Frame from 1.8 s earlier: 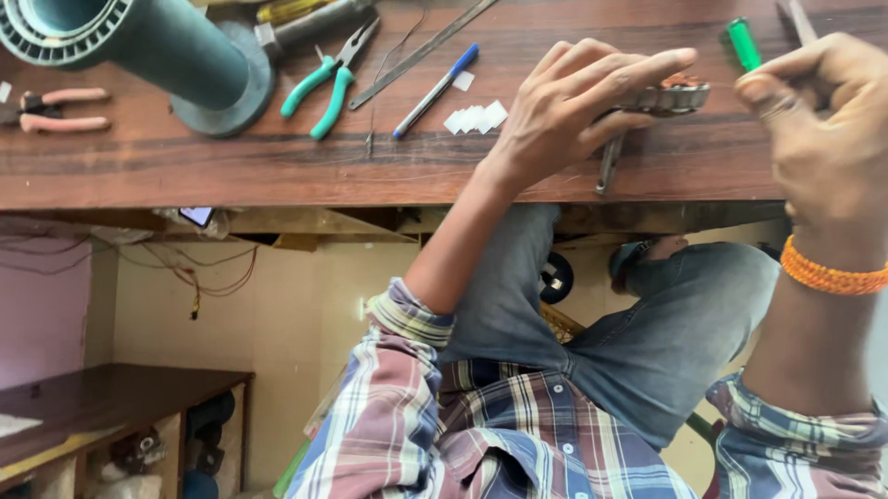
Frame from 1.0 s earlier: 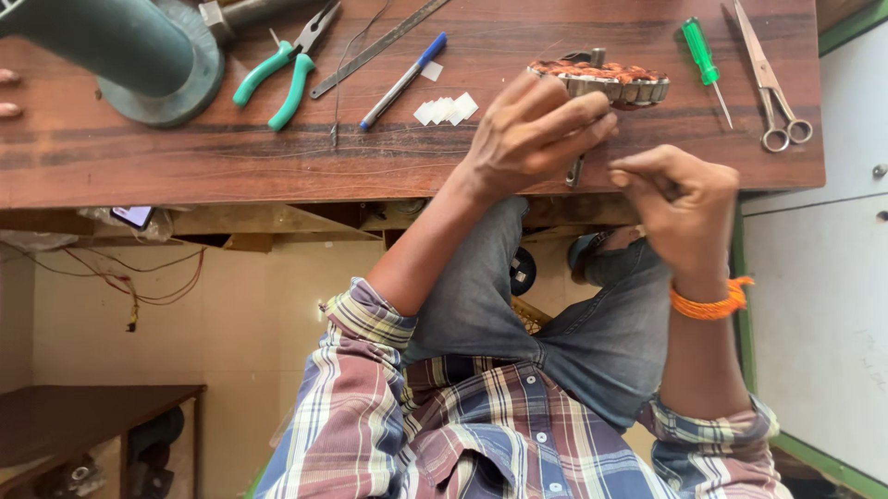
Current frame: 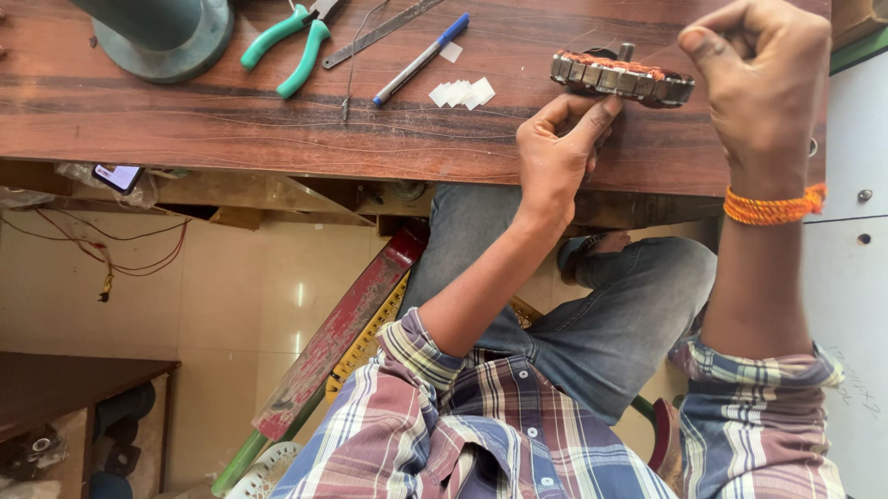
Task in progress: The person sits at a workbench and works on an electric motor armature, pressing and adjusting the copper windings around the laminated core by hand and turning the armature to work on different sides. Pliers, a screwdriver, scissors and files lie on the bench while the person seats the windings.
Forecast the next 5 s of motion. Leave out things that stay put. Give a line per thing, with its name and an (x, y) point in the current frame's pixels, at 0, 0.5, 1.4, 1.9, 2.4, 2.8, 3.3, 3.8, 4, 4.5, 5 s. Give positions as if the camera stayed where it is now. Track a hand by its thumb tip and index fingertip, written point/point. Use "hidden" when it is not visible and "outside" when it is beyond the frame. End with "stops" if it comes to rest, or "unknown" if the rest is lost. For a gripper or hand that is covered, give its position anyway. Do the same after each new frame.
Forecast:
thin copper wire strand: (666, 46) (623, 134) (637, 107) (686, 47) (625, 131) (624, 169) (633, 41) (657, 112) (649, 112) (628, 155) (626, 70)
left hand: (612, 103)/(611, 112) (610, 106)/(609, 108) (609, 128)/(604, 118) (615, 107)/(616, 108) (617, 113)/(618, 109) (622, 136)/(625, 122) (608, 108)/(601, 118) (611, 105)/(611, 114) (609, 104)/(609, 110) (615, 145)/(633, 121) (614, 121)/(615, 115)
right hand: (684, 30)/(690, 38) (632, 130)/(644, 137) (656, 97)/(665, 106) (690, 41)/(700, 48) (631, 138)/(638, 139) (639, 170)/(638, 167) (646, 30)/(657, 35) (674, 109)/(681, 116) (663, 118)/(668, 118) (636, 156)/(636, 157) (640, 58)/(648, 61)

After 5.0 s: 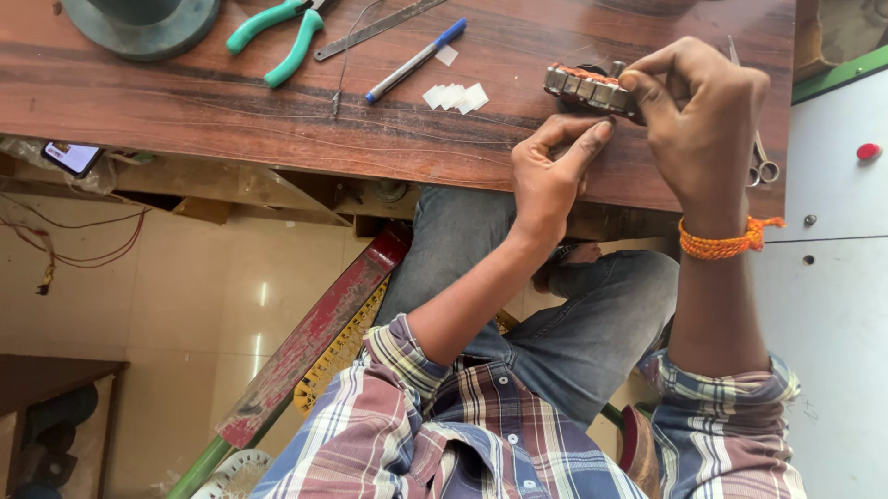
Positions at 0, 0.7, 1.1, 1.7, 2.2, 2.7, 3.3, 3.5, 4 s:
thin copper wire strand: (619, 83) (670, 114) (600, 147) (638, 154) (632, 56) (660, 131) (614, 174) (627, 137) (652, 70)
left hand: (603, 132)/(605, 127) (605, 121)/(609, 122) (602, 131)/(604, 121) (604, 134)/(596, 129) (601, 121)/(599, 125) (601, 119)/(603, 121) (621, 149)/(616, 132) (611, 130)/(602, 129) (608, 112)/(605, 123)
right hand: (634, 73)/(641, 75) (677, 113)/(690, 120) (607, 151)/(614, 156) (654, 156)/(661, 157) (642, 46)/(649, 50) (670, 130)/(680, 133) (627, 175)/(625, 170) (643, 136)/(650, 140) (660, 65)/(668, 69)

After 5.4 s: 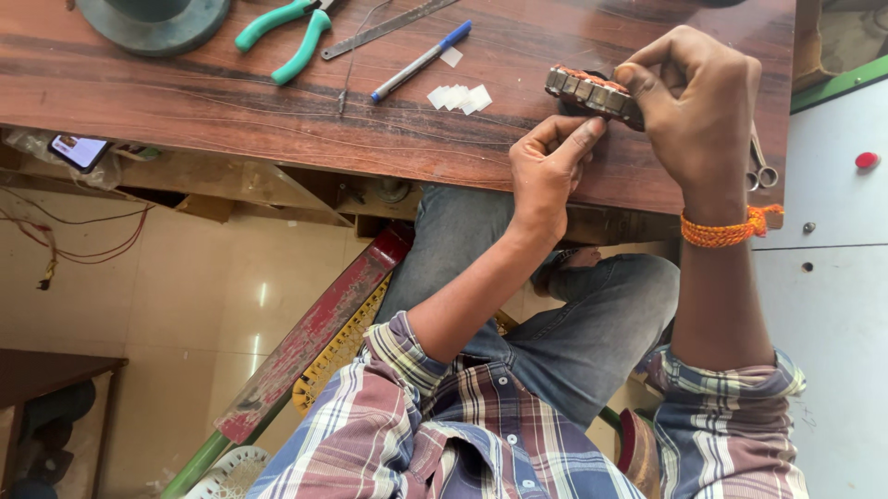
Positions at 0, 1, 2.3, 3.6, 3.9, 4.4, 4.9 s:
thin copper wire strand: (613, 73) (607, 157) (652, 126) (660, 90) (635, 133) (638, 168) (626, 76)
left hand: (597, 125)/(598, 128) (605, 137)/(604, 131) (606, 127)/(607, 130) (606, 126)/(606, 129) (606, 129)/(607, 130) (618, 151)/(620, 132) (597, 126)/(599, 127)
right hand: (632, 67)/(636, 65) (612, 161)/(617, 164) (664, 123)/(670, 130) (664, 89)/(672, 94) (642, 136)/(652, 146) (653, 169)/(655, 170) (642, 73)/(644, 75)

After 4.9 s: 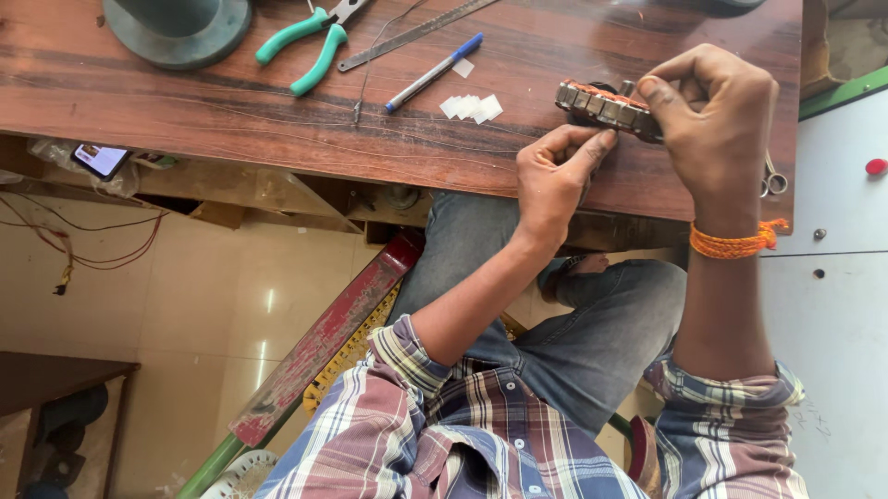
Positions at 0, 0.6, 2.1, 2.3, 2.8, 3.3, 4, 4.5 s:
thin copper wire strand: (637, 86) (648, 70) (640, 79) (670, 116) (614, 159) (639, 167) (676, 115) (618, 169)
left hand: (608, 135)/(610, 136) (608, 131)/(610, 138) (609, 135)/(606, 142) (612, 135)/(611, 139) (606, 151)/(610, 132) (606, 146)/(602, 137) (607, 131)/(604, 144) (611, 159)/(622, 136)
right hand: (653, 84)/(655, 86) (665, 60)/(668, 61) (654, 74)/(662, 77) (676, 113)/(684, 116) (625, 166)/(623, 164) (653, 169)/(658, 169) (682, 116)/(691, 121) (623, 175)/(625, 174)

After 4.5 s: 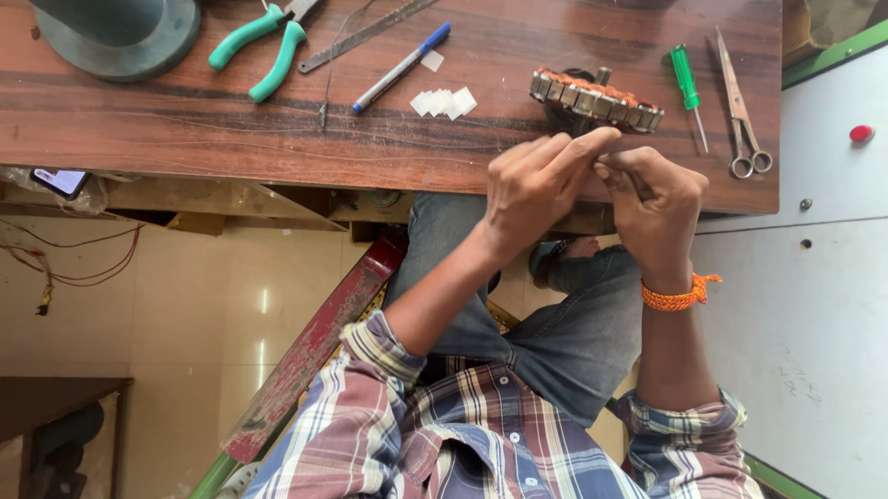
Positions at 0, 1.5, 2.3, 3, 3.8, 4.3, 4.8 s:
thin copper wire strand: (598, 159) (586, 160) (615, 65) (592, 149) (602, 78) (634, 117) (597, 165)
left hand: (591, 151)/(600, 126) (586, 136)/(587, 126) (585, 120)/(583, 128) (589, 133)/(588, 124) (587, 122)/(578, 135) (592, 122)/(588, 131) (598, 152)/(608, 123)
right hand: (605, 165)/(606, 164) (599, 164)/(599, 167) (629, 59)/(637, 63) (604, 154)/(608, 156) (617, 72)/(629, 76) (646, 119)/(656, 127) (606, 167)/(610, 170)

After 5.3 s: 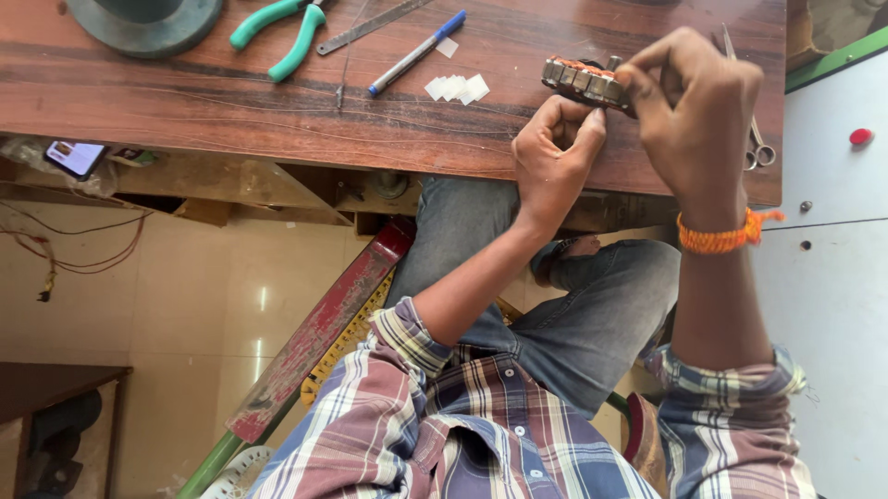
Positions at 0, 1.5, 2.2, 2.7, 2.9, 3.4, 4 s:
thin copper wire strand: (615, 75) (624, 109) (646, 109) (616, 149) (627, 150) (629, 51) (621, 129)
left hand: (598, 112)/(594, 124) (606, 122)/(602, 124) (600, 111)/(599, 118) (611, 140)/(622, 111) (613, 133)/(610, 122) (595, 111)/(590, 124) (614, 135)/(620, 104)
right hand: (630, 70)/(642, 76) (638, 105)/(646, 106) (657, 107)/(665, 116) (620, 151)/(628, 154) (630, 150)/(640, 154) (642, 48)/(649, 47) (624, 130)/(633, 136)

